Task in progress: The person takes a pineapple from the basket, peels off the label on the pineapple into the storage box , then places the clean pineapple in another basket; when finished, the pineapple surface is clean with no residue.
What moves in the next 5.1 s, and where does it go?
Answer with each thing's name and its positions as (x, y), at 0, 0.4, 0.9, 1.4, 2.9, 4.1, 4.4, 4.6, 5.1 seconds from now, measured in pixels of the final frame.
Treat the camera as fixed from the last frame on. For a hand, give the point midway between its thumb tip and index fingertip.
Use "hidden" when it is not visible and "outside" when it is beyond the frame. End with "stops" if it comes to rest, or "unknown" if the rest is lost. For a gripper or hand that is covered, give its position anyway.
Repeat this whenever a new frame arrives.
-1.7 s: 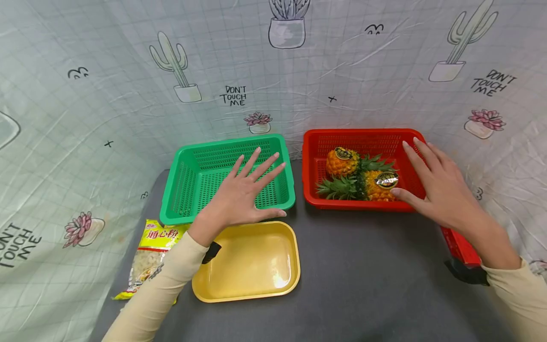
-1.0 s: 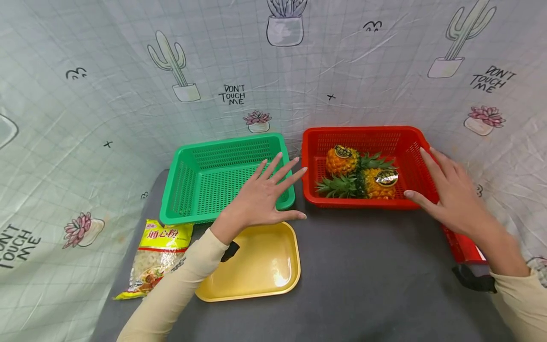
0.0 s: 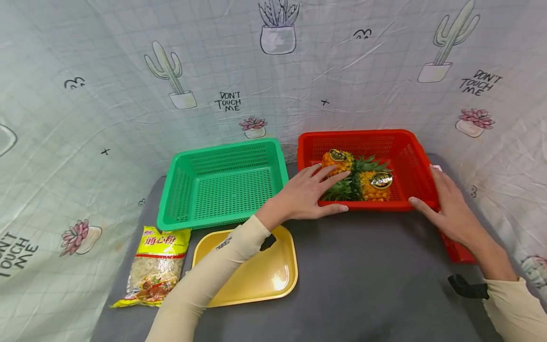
left hand: (346, 191) (364, 187) (368, 180) (372, 181) (373, 185) (372, 185) (372, 184) stops

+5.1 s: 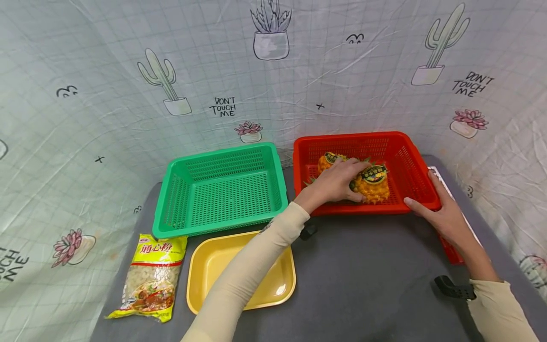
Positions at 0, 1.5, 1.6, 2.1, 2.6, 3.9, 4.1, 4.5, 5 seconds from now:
small pineapple with leafy crown: (362, 185) (372, 202) (372, 204) (375, 226) (382, 251) (371, 252) stops
round black and yellow label: (374, 174) (391, 192) (392, 195) (397, 215) (406, 242) (388, 242) stops
left hand: (369, 182) (380, 196) (380, 199) (385, 221) (393, 247) (378, 249) stops
right hand: (420, 186) (420, 185) (420, 185) (420, 185) (420, 185) (420, 185) (421, 185) (422, 186) (444, 197)

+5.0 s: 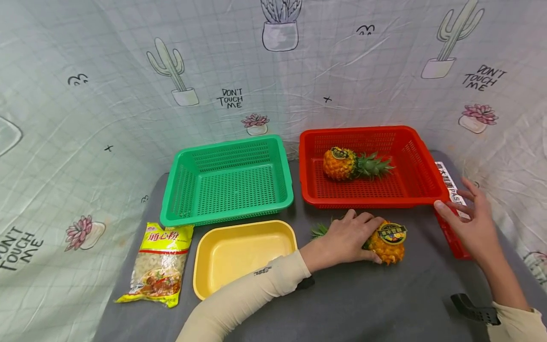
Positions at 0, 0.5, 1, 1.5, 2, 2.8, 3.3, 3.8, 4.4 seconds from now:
round black and yellow label: (392, 233) (392, 233) (392, 233) (392, 233) (392, 233) (395, 235) (395, 235) (393, 232) (378, 223)
left hand: (383, 242) (383, 242) (384, 243) (384, 241) (385, 235) (399, 225) (399, 229) (395, 226) (377, 216)
right hand: (451, 192) (423, 217) (391, 230) (385, 237) stops

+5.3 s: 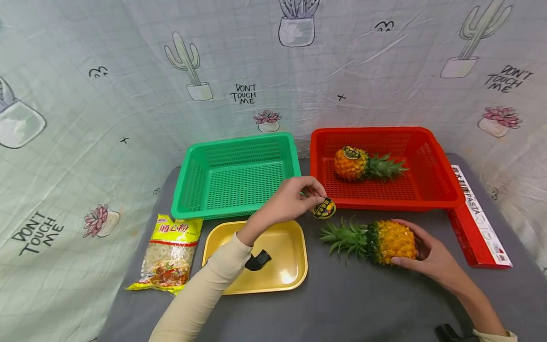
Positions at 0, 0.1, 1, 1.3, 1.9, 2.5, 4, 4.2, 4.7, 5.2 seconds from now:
round black and yellow label: (323, 207) (318, 207) (286, 240) (285, 249) (283, 254) stops
left hand: (323, 200) (318, 200) (286, 235) (285, 243) (284, 248) (282, 247) (307, 239) (323, 242) (366, 240) (395, 237)

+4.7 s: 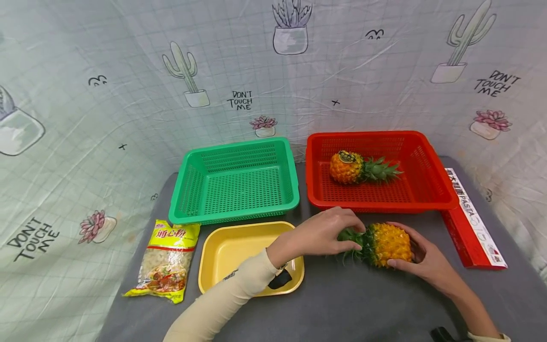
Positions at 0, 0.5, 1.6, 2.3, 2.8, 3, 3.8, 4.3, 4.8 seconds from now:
left hand: (362, 242) (390, 238) (385, 248) stops
right hand: (389, 240) (391, 241) (391, 241) (413, 236) (456, 209) (454, 197) (439, 190) stops

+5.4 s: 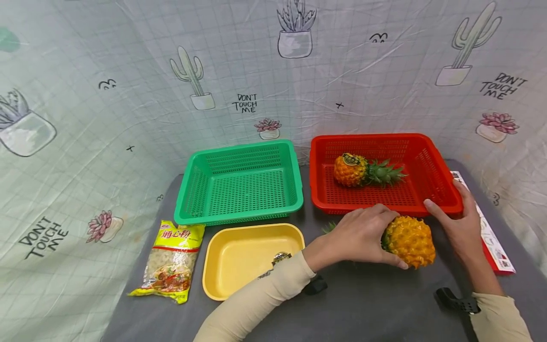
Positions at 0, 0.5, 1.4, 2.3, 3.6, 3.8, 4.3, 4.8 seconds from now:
small pineapple with leafy crown: (391, 240) (375, 219) (293, 173) (263, 162) (268, 164) (268, 169) stops
left hand: (402, 244) (383, 220) (305, 179) (268, 162) (269, 165) (274, 162) (306, 156) (338, 153)

